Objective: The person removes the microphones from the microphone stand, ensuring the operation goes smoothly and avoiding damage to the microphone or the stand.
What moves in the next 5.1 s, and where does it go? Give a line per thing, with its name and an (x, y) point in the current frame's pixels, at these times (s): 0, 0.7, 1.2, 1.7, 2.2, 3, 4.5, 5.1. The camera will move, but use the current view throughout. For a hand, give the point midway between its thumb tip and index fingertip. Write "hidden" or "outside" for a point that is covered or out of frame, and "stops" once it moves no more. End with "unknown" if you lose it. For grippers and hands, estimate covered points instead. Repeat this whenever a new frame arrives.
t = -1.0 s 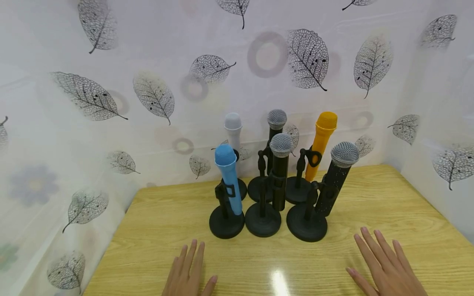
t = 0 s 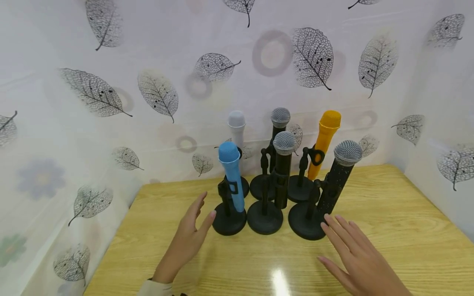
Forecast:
blue microphone: (233, 176) (233, 176) (233, 176) (233, 176) (233, 177) (232, 185) (246, 207) (255, 211)
black microphone stand with double-loop clip: (227, 206) (227, 206) (227, 206) (227, 207) (227, 207) (225, 217) (234, 241) (242, 245)
left hand: (211, 201) (219, 184) (224, 179) (226, 181) (226, 183) (224, 193) (235, 216) (245, 221)
right hand: (320, 243) (286, 235) (271, 229) (264, 222) (265, 218) (267, 209) (261, 208) (255, 211)

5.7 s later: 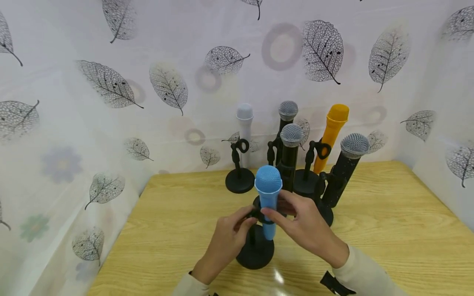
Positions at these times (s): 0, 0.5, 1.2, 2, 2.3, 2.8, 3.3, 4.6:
blue microphone: (269, 204) (272, 204) (273, 204) (273, 205) (274, 205) (274, 204) (274, 202) (275, 195)

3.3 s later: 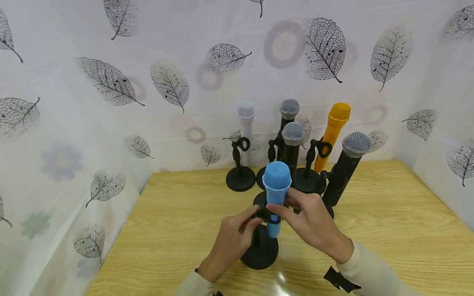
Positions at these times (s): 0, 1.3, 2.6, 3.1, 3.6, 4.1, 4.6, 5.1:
blue microphone: (276, 201) (277, 193) (278, 187) (279, 184) (279, 180) (282, 174) (290, 166) (310, 154)
right hand: (270, 204) (271, 197) (273, 191) (274, 188) (274, 185) (277, 178) (285, 169) (301, 154)

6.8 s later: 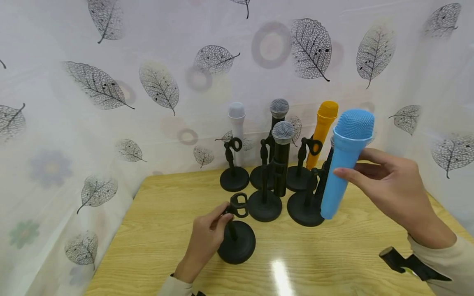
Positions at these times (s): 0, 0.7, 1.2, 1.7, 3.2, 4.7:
blue microphone: (343, 164) (358, 165) (368, 166) (372, 172) (355, 205) (348, 211)
black microphone stand with double-loop clip: (233, 230) (218, 224) (209, 218) (201, 212) (191, 198) (189, 193)
left hand: (231, 210) (213, 203) (203, 196) (195, 190) (184, 176) (180, 171)
right hand: (341, 163) (358, 162) (368, 160) (374, 162) (350, 188) (340, 199)

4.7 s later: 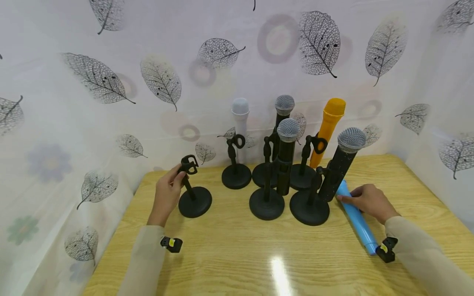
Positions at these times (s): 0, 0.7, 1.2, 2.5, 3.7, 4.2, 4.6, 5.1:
white microphone: (241, 129) (241, 129) (241, 129) (241, 129) (241, 129) (240, 136) (238, 141) (236, 147)
black microphone stand with ring clip: (233, 162) (233, 162) (233, 162) (233, 162) (234, 163) (234, 169) (232, 175) (229, 181)
left hand: (182, 168) (180, 183) (199, 197) (227, 154) (233, 148) (232, 155) (230, 159) (228, 168)
right hand: (344, 198) (350, 196) (362, 195) (301, 236) (270, 223) (269, 222) (270, 221) (272, 218)

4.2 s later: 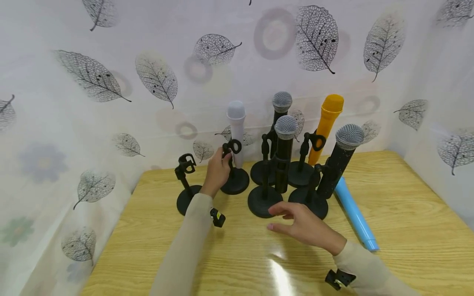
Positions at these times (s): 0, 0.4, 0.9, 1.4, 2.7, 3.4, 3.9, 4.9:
white microphone: (237, 134) (235, 139) (233, 145) (233, 153) (237, 172) (244, 181) (252, 188) (263, 193)
black microphone stand with ring clip: (232, 168) (229, 173) (227, 180) (226, 187) (230, 209) (235, 218) (241, 224) (250, 228)
left hand: (230, 153) (228, 158) (226, 166) (225, 173) (229, 195) (235, 204) (241, 209) (251, 214)
right hand: (267, 220) (268, 219) (270, 216) (270, 214) (267, 206) (267, 199) (264, 195) (260, 194)

